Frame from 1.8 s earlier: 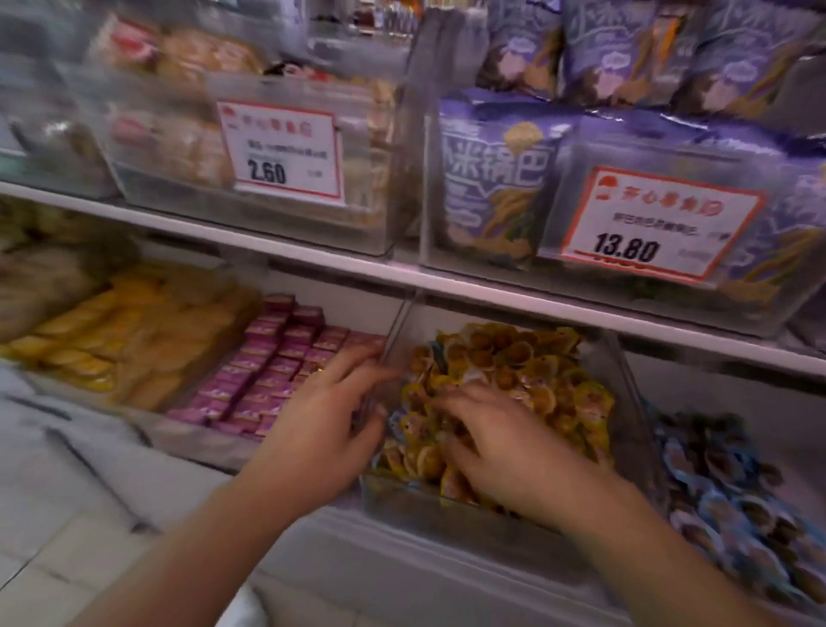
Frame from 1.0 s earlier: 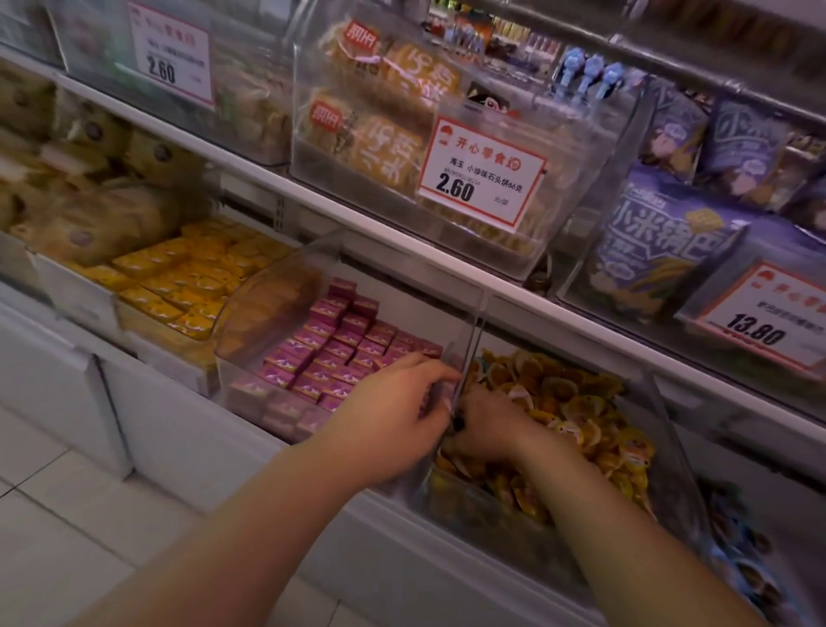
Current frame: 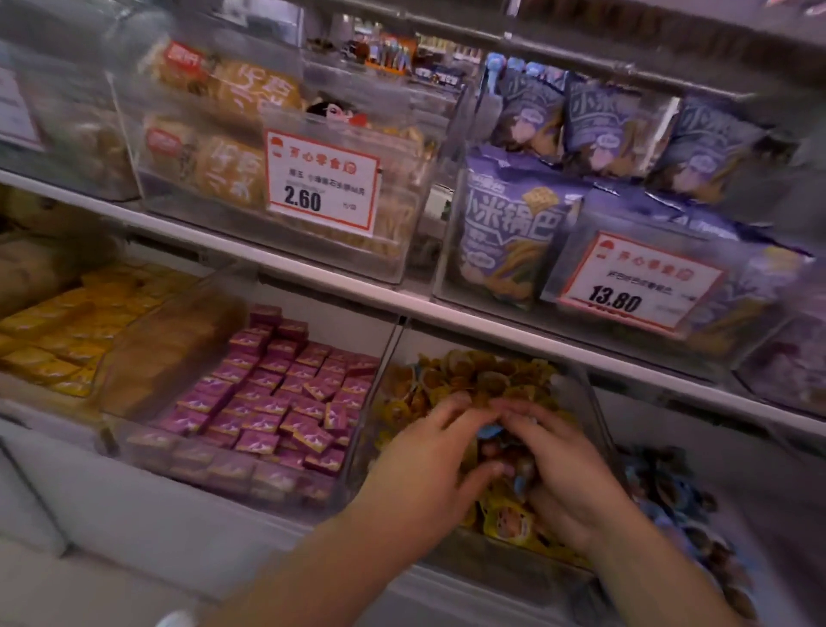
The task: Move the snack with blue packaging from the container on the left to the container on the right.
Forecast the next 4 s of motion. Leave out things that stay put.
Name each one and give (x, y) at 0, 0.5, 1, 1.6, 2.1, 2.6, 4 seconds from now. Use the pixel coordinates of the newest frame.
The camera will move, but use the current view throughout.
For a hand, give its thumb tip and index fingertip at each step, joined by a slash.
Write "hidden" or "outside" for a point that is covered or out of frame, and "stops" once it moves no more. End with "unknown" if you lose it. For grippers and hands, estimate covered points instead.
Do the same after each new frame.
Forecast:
bunch of blue-wrapped egg snacks: (506, 452) (614, 426) hidden hidden hidden hidden hidden
bunch of blue-wrapped egg snacks: hidden hidden hidden hidden (413, 493) (419, 492) (483, 388)
left hand: (507, 465)/(507, 409) (578, 471)/(572, 405) (528, 437)/(534, 426) (373, 420)/(374, 378) (376, 419)/(378, 378) (376, 415)/(378, 380) (456, 384)/(455, 368)
right hand: (498, 414)/(486, 409) (587, 421)/(580, 404) (709, 435)/(685, 428) (407, 496)/(413, 509) (425, 465)/(418, 461) (405, 519)/(402, 475) (479, 402)/(466, 381)

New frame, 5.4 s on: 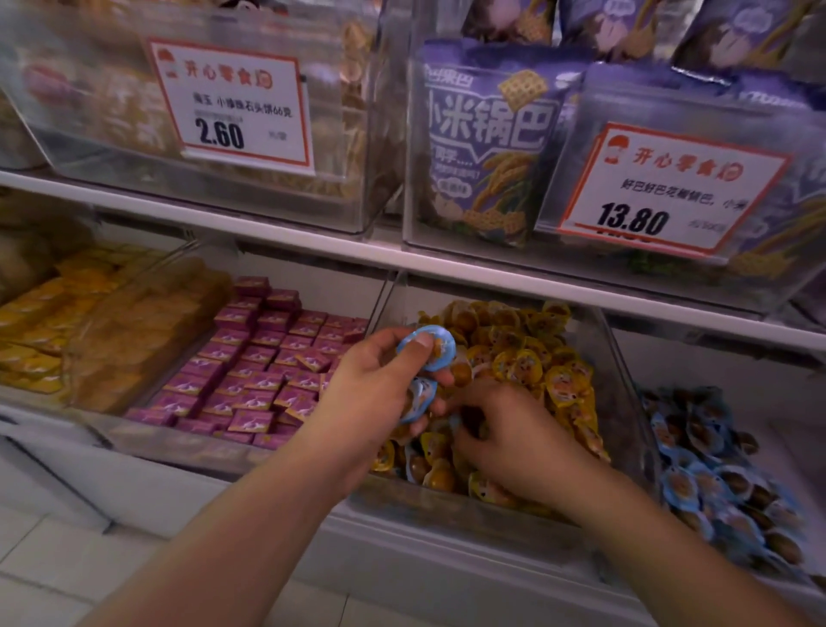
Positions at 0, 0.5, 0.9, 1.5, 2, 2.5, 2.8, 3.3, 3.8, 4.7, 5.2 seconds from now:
bunch of blue-wrapped egg snacks: (423, 368) (588, 379) (750, 425) hidden hidden hidden hidden hidden hidden hidden hidden
bunch of blue-wrapped egg snacks: hidden hidden hidden hidden hidden (461, 469) (470, 467) (473, 396) (443, 405) (467, 366) (729, 424)
left hand: (425, 333)/(435, 341) (602, 402)/(591, 355) (691, 471)/(701, 374) (444, 382)/(466, 367) (364, 413)/(398, 387) (464, 460)/(431, 465) (477, 492)/(458, 480) (467, 371)/(470, 389) (432, 400)/(460, 396) (491, 368)/(487, 323) (582, 399)/(575, 347)
right hand: (454, 427)/(435, 422) (580, 349)/(534, 348) (740, 396)/(741, 407) (670, 367)/(641, 359) (481, 450)/(450, 440) (488, 460)/(470, 445) (489, 492)/(476, 461) (487, 387)/(481, 392) (494, 399)/(484, 406) (522, 373)/(481, 367) (691, 430)/(687, 406)

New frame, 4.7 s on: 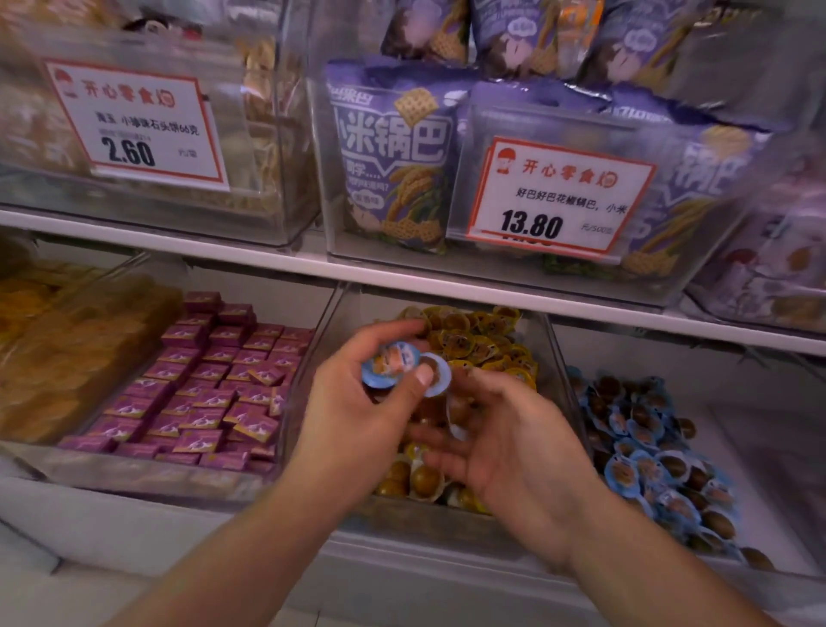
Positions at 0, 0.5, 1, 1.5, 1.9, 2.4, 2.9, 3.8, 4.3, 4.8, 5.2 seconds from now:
bunch of blue-wrapped egg snacks: (405, 370) (656, 410) hidden hidden hidden hidden hidden hidden hidden hidden hidden
bunch of blue-wrapped egg snacks: hidden hidden (466, 439) (466, 439) (459, 442) (469, 446) (409, 379) (446, 365) (624, 408) hidden hidden
left hand: (429, 370)/(423, 326) (519, 395)/(514, 346) (450, 436)/(450, 416) (486, 459)/(483, 395) (461, 452)/(456, 426) (484, 449)/(463, 416) (403, 357)/(408, 367) (426, 350)/(430, 351) (483, 348)/(494, 353) (514, 415)/(500, 385) (434, 382)/(417, 359)
right hand: (460, 373)/(422, 370) (623, 418)/(620, 396) (550, 409)/(543, 385) (523, 457)/(503, 447) (513, 443)/(502, 447) (509, 442)/(495, 442) (501, 434)/(488, 433) (462, 373)/(412, 379) (608, 359)/(604, 356) (583, 409)/(563, 393) (576, 404)/(553, 400)

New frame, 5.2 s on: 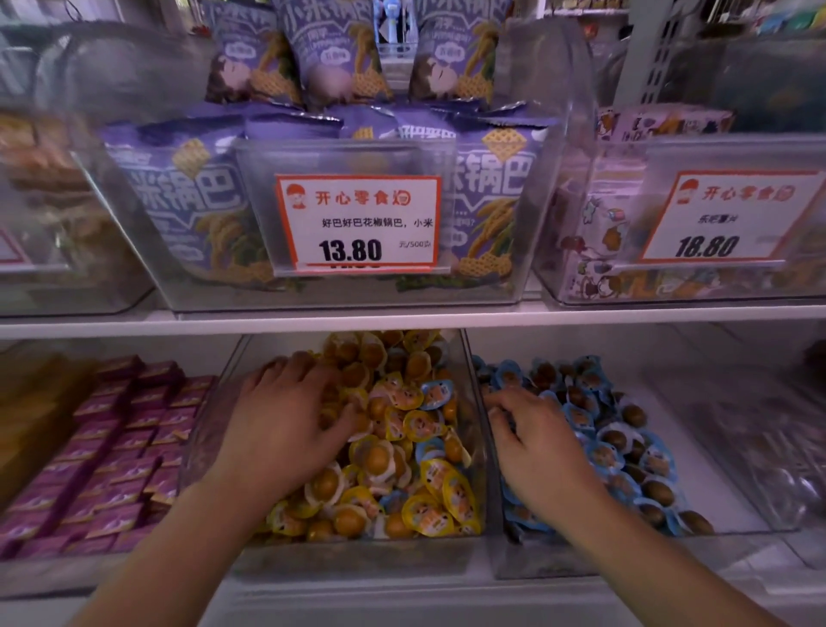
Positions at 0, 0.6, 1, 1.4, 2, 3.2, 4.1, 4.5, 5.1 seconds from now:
bunch of blue-wrapped egg snacks: (435, 394) (435, 394) (436, 398) (397, 390) hidden (602, 393) hidden hidden hidden
left hand: (351, 411)/(334, 390) (381, 439)/(354, 440) (446, 392)/(406, 346) (414, 396)/(409, 378) (445, 351)/(427, 360) (387, 410)/(396, 393) (410, 405)/(405, 389) (423, 425)/(381, 351) (424, 434)/(403, 406)
right hand: (493, 405)/(475, 404) (489, 407)/(468, 407) (489, 407)/(469, 403) (489, 408)/(471, 402) (489, 406)/(471, 400) (587, 396)/(589, 373) (458, 407)/(425, 402) (461, 409)/(430, 404) (452, 410)/(426, 410)

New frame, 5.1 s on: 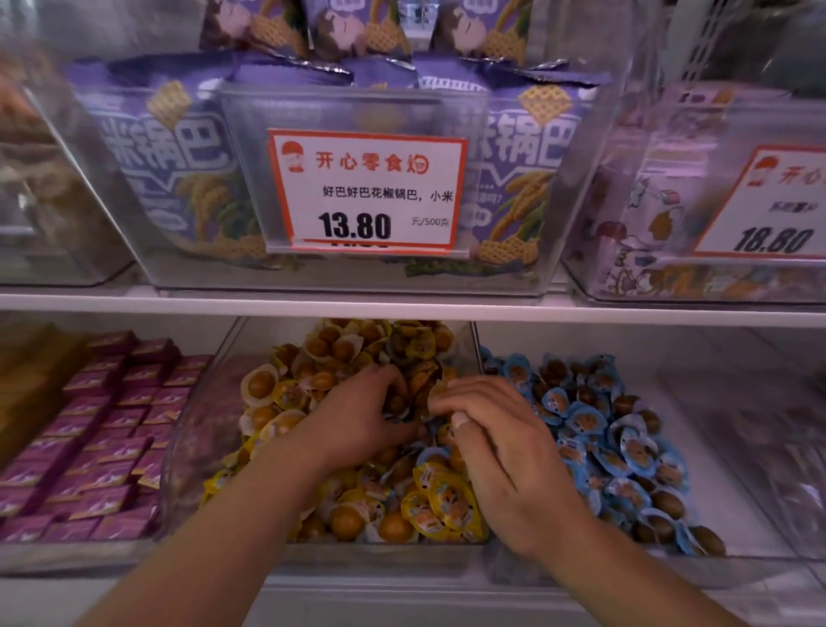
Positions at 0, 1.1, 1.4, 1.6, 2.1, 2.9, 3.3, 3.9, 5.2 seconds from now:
bunch of blue-wrapped egg snacks: hidden (320, 372) (408, 416) (496, 401) hidden hidden hidden hidden hidden
bunch of blue-wrapped egg snacks: hidden hidden hidden hidden hidden (368, 432) (324, 388) (330, 376) (560, 425)
blue-wrapped egg snacks: hidden hidden hidden hidden hidden hidden hidden (416, 483) (451, 472)
left hand: (426, 428)/(405, 398) (294, 342)/(319, 343) (424, 436)/(419, 357) (419, 418)/(424, 335) (430, 452)/(415, 428) (350, 426)/(349, 425) (321, 393)/(298, 407) (320, 384)/(316, 394) (450, 479)/(461, 438)
right hand: (459, 408)/(430, 405) (372, 385)/(351, 378) (394, 357)/(356, 360) (465, 365)/(457, 356) (545, 372)/(522, 385) (405, 462)/(399, 428) (368, 477)/(379, 443) (400, 359)/(381, 356) (544, 387)/(529, 382)

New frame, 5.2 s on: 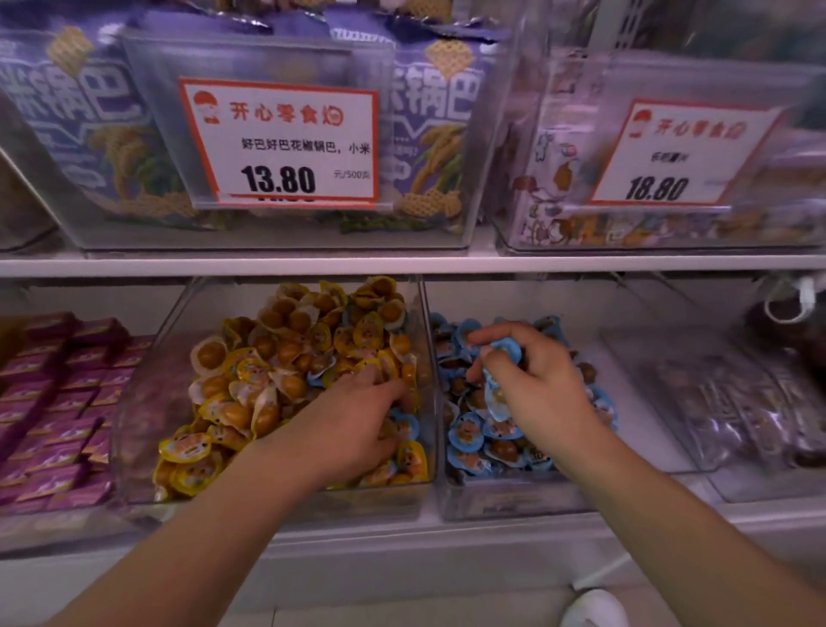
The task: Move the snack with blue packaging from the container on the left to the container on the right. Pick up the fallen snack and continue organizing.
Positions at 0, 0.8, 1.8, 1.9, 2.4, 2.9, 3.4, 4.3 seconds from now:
bunch of blue-wrapped egg snacks: (499, 375) (452, 374) hidden hidden hidden hidden hidden hidden
blue-wrapped egg snacks: (403, 425) (410, 328) hidden hidden hidden hidden hidden hidden
left hand: (404, 434)/(415, 397) (426, 334)/(431, 316) (403, 596)/(419, 574) outside outside outside/(311, 607) (220, 401)/(235, 370) (377, 456)/(409, 410)
right hand: (486, 342)/(470, 337) (455, 311)/(416, 330) (506, 415)/(490, 417) (415, 546)/(404, 562) outside outside (393, 404)/(368, 402) (432, 362)/(405, 362)

